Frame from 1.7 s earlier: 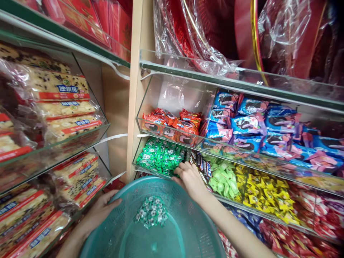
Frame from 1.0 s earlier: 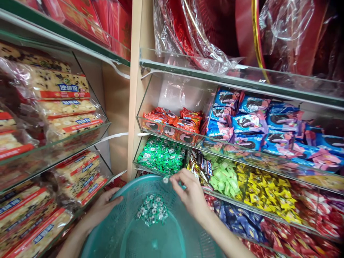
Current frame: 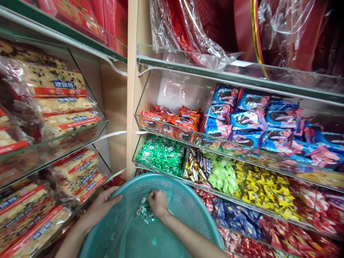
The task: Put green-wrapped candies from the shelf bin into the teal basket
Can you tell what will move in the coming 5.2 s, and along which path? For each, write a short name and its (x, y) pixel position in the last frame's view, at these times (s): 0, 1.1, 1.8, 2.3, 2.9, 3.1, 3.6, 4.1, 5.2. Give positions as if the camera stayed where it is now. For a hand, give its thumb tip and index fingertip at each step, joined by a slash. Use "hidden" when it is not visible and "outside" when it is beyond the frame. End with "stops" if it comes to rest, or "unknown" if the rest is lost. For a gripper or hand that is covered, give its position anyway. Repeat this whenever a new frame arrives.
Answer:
teal plastic basket: (152, 223) (152, 219) (151, 221) (151, 223) (152, 223) (151, 222) (151, 219) (150, 215) (150, 216)
green-wrapped candy: hidden hidden (163, 167) (153, 193) (153, 200) (153, 200) (154, 200) hidden hidden

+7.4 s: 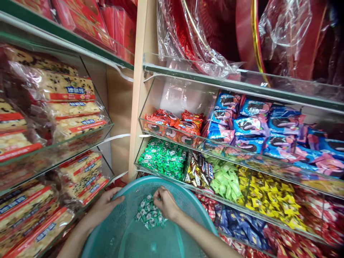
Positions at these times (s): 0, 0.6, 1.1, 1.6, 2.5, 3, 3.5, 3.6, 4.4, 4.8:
green-wrapped candy: hidden hidden hidden hidden (153, 183) (158, 194) (154, 198) (153, 198) hidden hidden
right hand: (157, 199)/(154, 200) (159, 197)/(158, 201) (159, 171)/(160, 173) (171, 153)/(171, 155) (155, 184)/(155, 187) (160, 197)/(159, 200) (156, 201)/(156, 203) (155, 202)/(155, 205) (165, 161)/(165, 163) (161, 163)/(162, 166)

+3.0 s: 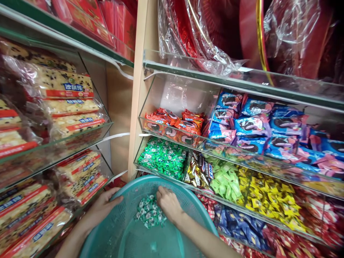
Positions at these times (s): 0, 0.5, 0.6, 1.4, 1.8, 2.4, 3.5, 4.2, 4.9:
green-wrapped candy: (157, 193) (153, 198) (152, 198) hidden hidden hidden hidden hidden hidden
green-wrapped candy: hidden hidden hidden hidden hidden (163, 156) (160, 200) (156, 202) (155, 203)
right hand: (159, 197)/(159, 200) (155, 201)/(155, 203) (154, 202)/(154, 205) (165, 160)/(165, 163) (160, 163)/(161, 165) (162, 158)/(163, 161) (159, 201)/(156, 203) (157, 200)/(156, 204) (156, 200)/(156, 204)

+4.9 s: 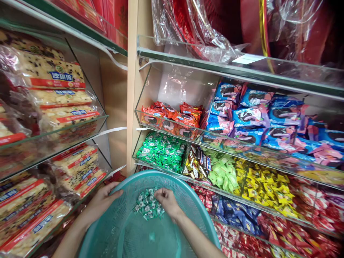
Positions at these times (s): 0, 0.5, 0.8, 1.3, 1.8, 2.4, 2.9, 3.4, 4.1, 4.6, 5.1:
teal plastic basket: (150, 221) (150, 220) (150, 220) (150, 220) (152, 219) (151, 219) (151, 220) (151, 221) (151, 218) (151, 215) (152, 212)
green-wrapped candy: hidden hidden hidden hidden (166, 149) (165, 151) (168, 196) (165, 199) (162, 204) hidden hidden
right hand: (155, 192)/(155, 196) (156, 191)/(154, 194) (154, 190)/(152, 193) (156, 189)/(154, 194) (166, 156)/(165, 158) (164, 156)/(165, 160) (171, 197)/(170, 200) (170, 204)/(167, 205) (164, 206)/(164, 204) (171, 153)/(171, 156) (173, 149)/(172, 151)

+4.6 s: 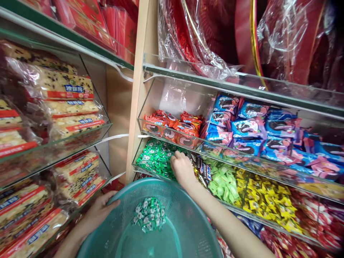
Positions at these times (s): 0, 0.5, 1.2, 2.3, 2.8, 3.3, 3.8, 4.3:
green-wrapped candy: hidden hidden (156, 172) (164, 205) hidden hidden hidden hidden
right hand: (172, 161)/(171, 164) (174, 157)/(172, 159) (161, 168)/(160, 174) (167, 202)/(165, 205) (160, 193)/(161, 197) (169, 161)/(169, 162) stops

